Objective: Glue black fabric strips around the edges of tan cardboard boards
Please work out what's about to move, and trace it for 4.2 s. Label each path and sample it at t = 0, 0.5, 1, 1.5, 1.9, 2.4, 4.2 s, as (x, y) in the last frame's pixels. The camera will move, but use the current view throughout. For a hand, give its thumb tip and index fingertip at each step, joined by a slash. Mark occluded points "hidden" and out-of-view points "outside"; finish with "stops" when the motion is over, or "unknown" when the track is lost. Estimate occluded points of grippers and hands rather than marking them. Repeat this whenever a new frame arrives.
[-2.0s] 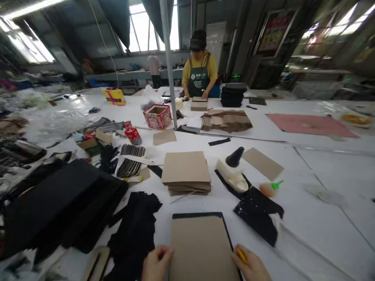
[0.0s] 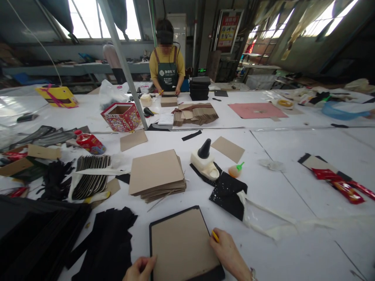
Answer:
yellow-handled glue brush: (216, 237) (216, 237) (216, 238) (215, 237) (215, 239) (215, 239) (218, 225)
tan cardboard board: (183, 246) (183, 249) (182, 247) (182, 248) (182, 248) (182, 248) (175, 240)
right hand: (214, 239)/(214, 244) (210, 238)/(214, 244) (208, 237)/(213, 244) (208, 238)/(213, 245) (208, 237)/(214, 245) (209, 238)/(213, 245) (215, 218)/(216, 223)

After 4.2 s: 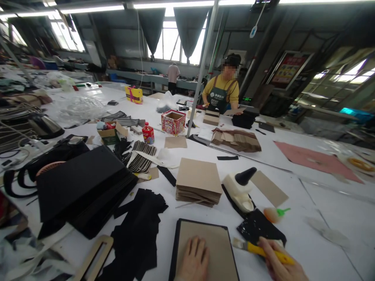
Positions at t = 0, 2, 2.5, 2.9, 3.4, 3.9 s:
yellow-handled glue brush: (261, 251) hidden hidden (257, 247) (247, 262) (255, 255)
black fabric strip: hidden hidden hidden (179, 205) (221, 257) (214, 253)
left hand: (211, 274)/(209, 249) (141, 200)/(139, 201) (138, 195)/(141, 197) (168, 213)/(173, 210) (215, 272)/(215, 245) (196, 248)/(186, 252)

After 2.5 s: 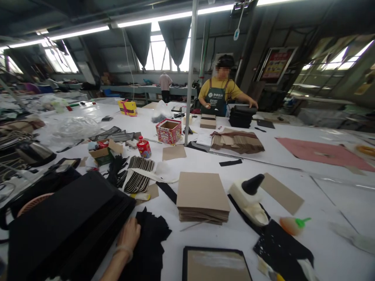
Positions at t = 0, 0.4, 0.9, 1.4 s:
black fabric strip: hidden (180, 240) outside outside
left hand: (135, 224)/(138, 225) (167, 255)/(173, 250) outside outside

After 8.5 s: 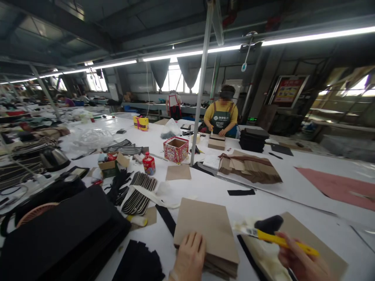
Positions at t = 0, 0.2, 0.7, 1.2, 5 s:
yellow-handled glue brush: hidden (218, 219) (195, 200) (236, 202) outside
tan cardboard board: (205, 226) (205, 226) (205, 226) (205, 226) outside

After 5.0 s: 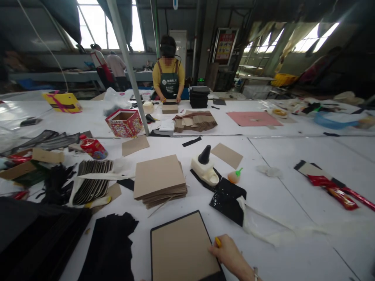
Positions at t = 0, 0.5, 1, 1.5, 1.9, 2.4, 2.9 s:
yellow-handled glue brush: (219, 243) (218, 242) (219, 242) (217, 242) (215, 241) (215, 241) (232, 210)
right hand: (213, 249)/(216, 253) (214, 249)/(216, 254) (210, 247)/(215, 254) (209, 246)/(216, 254) (211, 247)/(216, 253) (212, 245)/(214, 252) (220, 203)/(226, 214)

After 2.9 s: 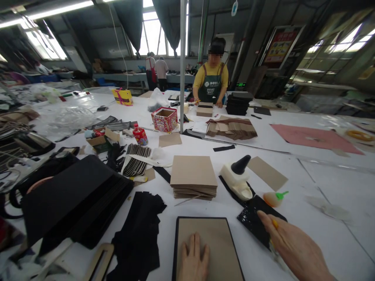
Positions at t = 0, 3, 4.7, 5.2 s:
yellow-handled glue brush: (275, 229) (259, 242) (289, 271) outside
black fabric strip: hidden (170, 201) hidden outside
left hand: (212, 272)/(208, 246) (160, 219)/(165, 218) unknown
right hand: (262, 216)/(266, 232) (239, 235)/(237, 237) (265, 263)/(250, 246) outside/(227, 252)

